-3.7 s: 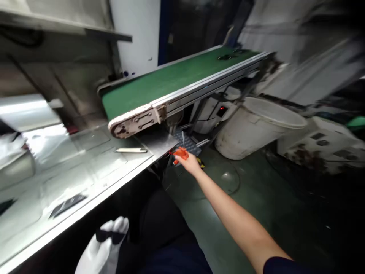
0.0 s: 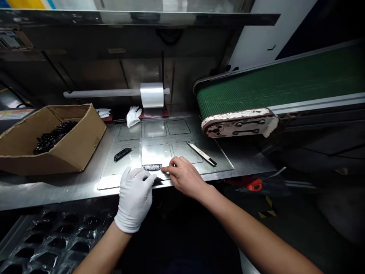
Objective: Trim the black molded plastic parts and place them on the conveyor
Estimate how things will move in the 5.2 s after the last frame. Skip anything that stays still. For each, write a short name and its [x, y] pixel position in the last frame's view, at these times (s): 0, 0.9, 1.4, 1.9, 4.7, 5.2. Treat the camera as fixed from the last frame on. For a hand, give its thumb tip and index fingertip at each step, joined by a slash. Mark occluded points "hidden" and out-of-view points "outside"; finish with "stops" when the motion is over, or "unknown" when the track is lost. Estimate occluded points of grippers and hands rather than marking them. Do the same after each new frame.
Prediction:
black molded plastic part: [157, 179] [108, 249] [68, 264] [70, 259] hidden hidden
left hand: [150, 179]/[158, 177] [110, 241]/[112, 234] [68, 253]/[67, 255] [75, 253]/[63, 253] unknown
right hand: [169, 171]/[161, 169] [121, 242]/[126, 246] [139, 235]/[138, 236] [155, 229]/[153, 230] outside outside

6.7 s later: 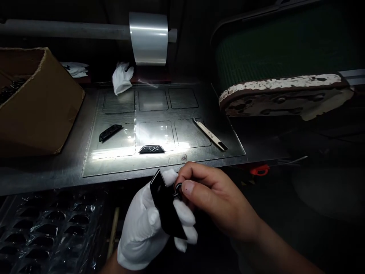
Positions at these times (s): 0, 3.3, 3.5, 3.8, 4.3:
cream utility knife: [210, 135] hidden hidden [172, 198] [176, 204]
black molded plastic part: [167, 205] hidden [154, 199] [159, 210] [161, 215]

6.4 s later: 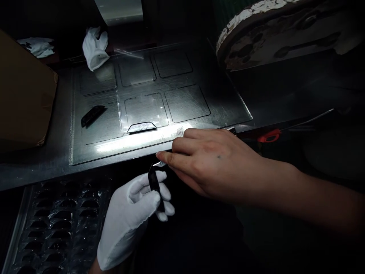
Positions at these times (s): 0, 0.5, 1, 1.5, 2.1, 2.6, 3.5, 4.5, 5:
orange air blow gun: [269, 136] [269, 136] [269, 136] [269, 136] [269, 136] [260, 155] [243, 191] [270, 137] [270, 137]
cream utility knife: [163, 163] [164, 177] [166, 178] [180, 123] [212, 107] stops
black molded plastic part: [155, 187] [129, 182] [131, 183] [127, 183] [172, 175] [183, 175] [164, 173] [144, 171] [134, 112]
left hand: [161, 188]/[166, 176] [126, 184]/[126, 167] [130, 185]/[128, 168] [127, 189]/[126, 169] [179, 179]/[173, 167] [190, 176]/[186, 167] [172, 176]/[170, 171] [156, 171]/[152, 160] [84, 143]/[89, 137]
right hand: [173, 165]/[167, 160] [169, 180]/[174, 182] [177, 179]/[167, 176] [186, 130]/[172, 126] [234, 152]/[227, 151] unknown

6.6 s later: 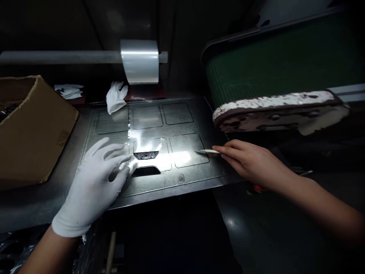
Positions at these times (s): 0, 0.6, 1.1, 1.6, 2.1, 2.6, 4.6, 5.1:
cream utility knife: [210, 152] [202, 144] stops
black molded plastic part: [146, 171] [147, 221] outside outside hidden hidden hidden hidden
left hand: [132, 168]/[135, 161] [145, 221]/[158, 221] outside outside [147, 174]/[153, 165] [149, 150]/[154, 150] unknown
right hand: [223, 156]/[212, 148] [193, 230]/[181, 216] outside [130, 255]/[131, 251] [164, 227]/[159, 224] [179, 221]/[174, 222] unknown

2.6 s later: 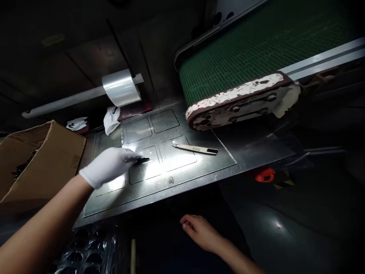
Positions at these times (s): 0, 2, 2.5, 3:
black molded plastic part: [140, 161] hidden hidden [150, 173]

